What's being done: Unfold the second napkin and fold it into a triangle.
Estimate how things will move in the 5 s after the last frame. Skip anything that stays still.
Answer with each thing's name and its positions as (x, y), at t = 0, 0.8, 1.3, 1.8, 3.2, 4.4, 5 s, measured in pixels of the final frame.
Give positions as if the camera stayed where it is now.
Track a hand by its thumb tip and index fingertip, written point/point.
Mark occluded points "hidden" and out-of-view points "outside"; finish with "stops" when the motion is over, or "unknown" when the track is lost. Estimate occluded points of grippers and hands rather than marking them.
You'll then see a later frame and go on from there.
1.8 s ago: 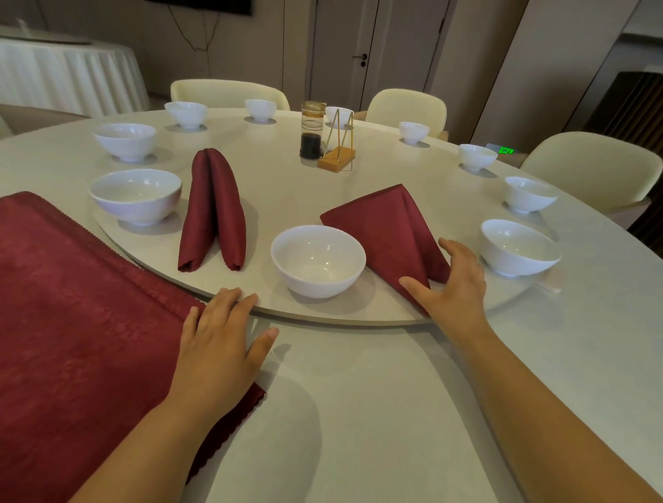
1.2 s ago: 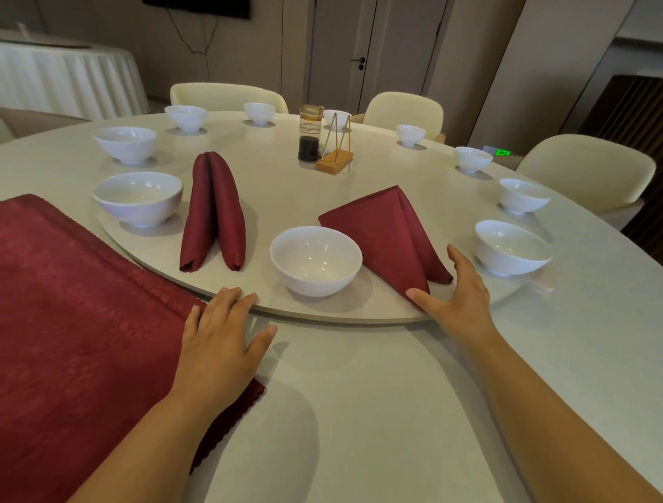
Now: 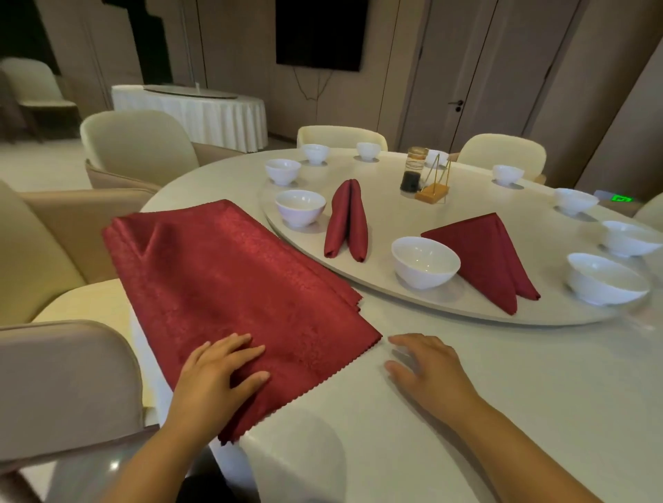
red patterned cloth napkin: (243, 296) (249, 297) (279, 315) (268, 308) (324, 316) (311, 348) (305, 379)
left hand: (268, 372)/(264, 343) (259, 348)/(266, 345) (317, 379)/(321, 360) (296, 384)/(305, 358) (265, 254)/(260, 278) (253, 229)/(245, 251) (264, 272)/(253, 280)
right hand: (380, 351)/(381, 324) (361, 333)/(358, 341) (400, 342)/(402, 331) (304, 447)/(298, 452) (533, 207)/(523, 226) (407, 226)/(402, 225) (368, 278)/(374, 245)

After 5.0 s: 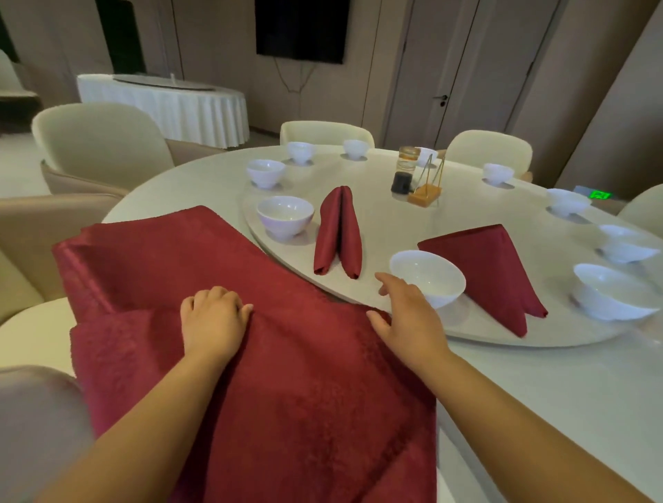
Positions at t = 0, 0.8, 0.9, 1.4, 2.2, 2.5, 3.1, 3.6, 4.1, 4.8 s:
red patterned cloth napkin: (295, 399) (301, 411) (303, 411) (318, 437) (336, 469) (349, 477) (325, 456) (326, 461) (334, 467) (338, 469)
left hand: (248, 297)/(236, 305) (234, 289)/(226, 298) (235, 288)/(225, 295) (356, 442)/(342, 363) (359, 439)/(344, 365) (376, 437)/(373, 400) outside/(454, 495) outside/(453, 486) outside (252, 359)/(241, 367)
right hand: (367, 303)/(373, 265) (474, 409)/(470, 402) (490, 396)/(476, 383) (489, 385)/(475, 373) (540, 470)/(551, 489) (567, 439)/(570, 456) (534, 386)/(532, 394) (535, 380)/(532, 387) (547, 391)/(545, 396) (608, 420)/(606, 414)

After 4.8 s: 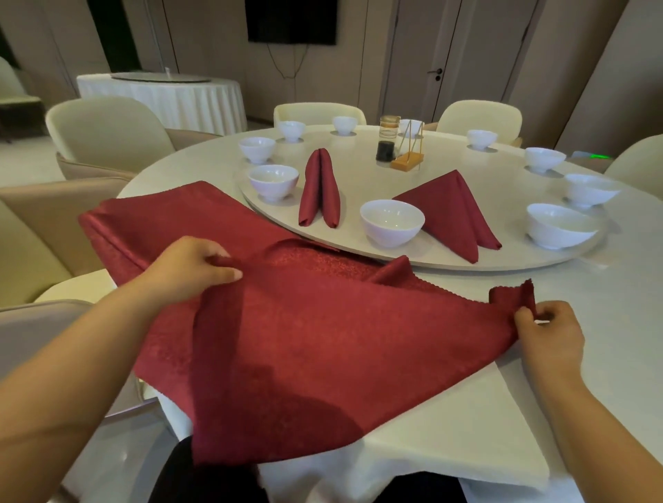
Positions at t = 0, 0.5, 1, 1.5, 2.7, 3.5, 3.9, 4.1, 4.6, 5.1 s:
red patterned cloth napkin: (311, 347) (338, 338) (367, 348) (369, 363) (371, 350) (327, 341) (328, 336) (326, 339) (324, 344) (322, 335)
left hand: (241, 271)/(232, 273) (326, 251)/(319, 250) (331, 264)/(324, 266) (334, 271)/(328, 268) (330, 254)/(314, 237) (269, 257)/(250, 271) (283, 254)/(262, 265) (278, 245)/(258, 241) (244, 295)/(235, 289) (258, 270)/(246, 273)
right hand: (525, 307)/(527, 305) (485, 343)/(488, 322) (538, 400)/(525, 337) (553, 392)/(544, 380) (465, 333)/(469, 329) (424, 314)/(428, 295) (426, 310)/(440, 316) (432, 310)/(441, 316) (439, 314)/(446, 319) (437, 301)/(447, 308)

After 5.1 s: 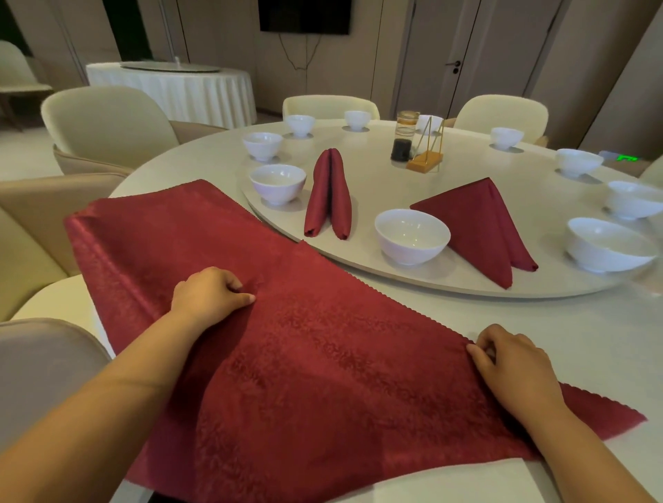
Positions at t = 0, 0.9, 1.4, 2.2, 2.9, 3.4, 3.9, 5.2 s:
red patterned cloth napkin: (326, 373) (321, 358) (314, 352) (310, 356) (337, 367) (344, 367) (340, 366) (329, 377)
left hand: (255, 291)/(241, 295) (251, 271)/(246, 260) (326, 395)/(323, 388) (325, 389)/(317, 375) (385, 409)/(387, 337) (386, 410)/(372, 420) (257, 474)/(279, 413) outside
right hand: (465, 337)/(477, 347) (461, 353)/(456, 337) (464, 352)/(456, 338) (539, 372)/(548, 354) (627, 398)/(639, 392) (406, 407)/(384, 340) (395, 398)/(378, 342) (323, 462)/(333, 475)

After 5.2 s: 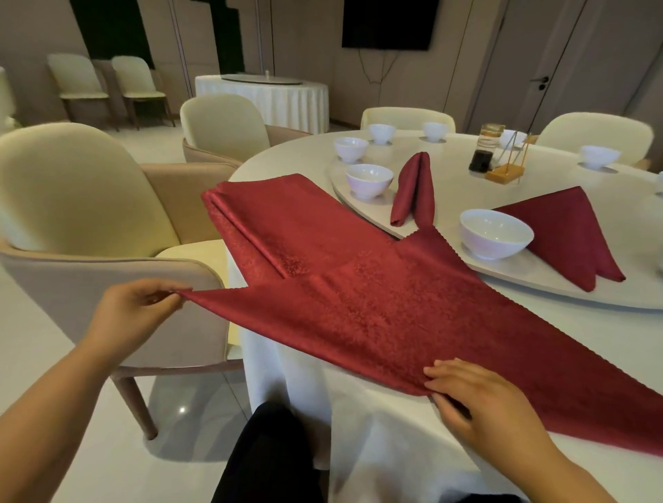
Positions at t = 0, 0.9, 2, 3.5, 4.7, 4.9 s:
red patterned cloth napkin: (425, 322) (431, 328) (455, 334) (442, 330) (475, 341) (463, 339)
left hand: (179, 295)/(193, 280) (390, 246)/(392, 228) (433, 323)/(402, 274) (423, 401)/(413, 348) (454, 398)/(431, 401) (460, 416)/(424, 401)
right hand: (421, 374)/(417, 402) (459, 344)/(448, 347) (465, 343)/(448, 343) (445, 359)/(401, 328) outside outside

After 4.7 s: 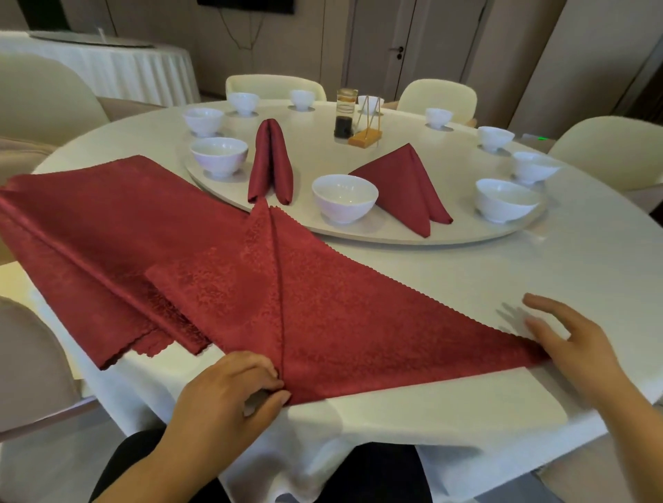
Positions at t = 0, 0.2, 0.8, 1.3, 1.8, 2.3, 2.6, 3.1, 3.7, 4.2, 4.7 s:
red patterned cloth napkin: (316, 311) (314, 310) (296, 308) (282, 302) (267, 294) (269, 291) (266, 290) (273, 290) (270, 292) (264, 296) (269, 298)
left hand: (292, 379)/(284, 383) (299, 395)/(281, 384) (273, 388)/(263, 399) (270, 302)/(270, 292) (284, 312)/(280, 282) (288, 338)/(289, 318) (290, 339)/(289, 321) (302, 324)/(303, 316) (340, 407)/(311, 388) (280, 407)/(293, 364) (224, 377)/(253, 337)
right hand: (524, 316)/(501, 295) (511, 373)/(489, 357) (551, 268)/(511, 259) (318, 203)/(320, 204) (290, 208)/(298, 213) (295, 211)/(290, 194) (310, 288)/(305, 273) (334, 296)/(340, 267) (340, 293)/(339, 265) (345, 291)/(345, 260) (306, 374)/(289, 363)

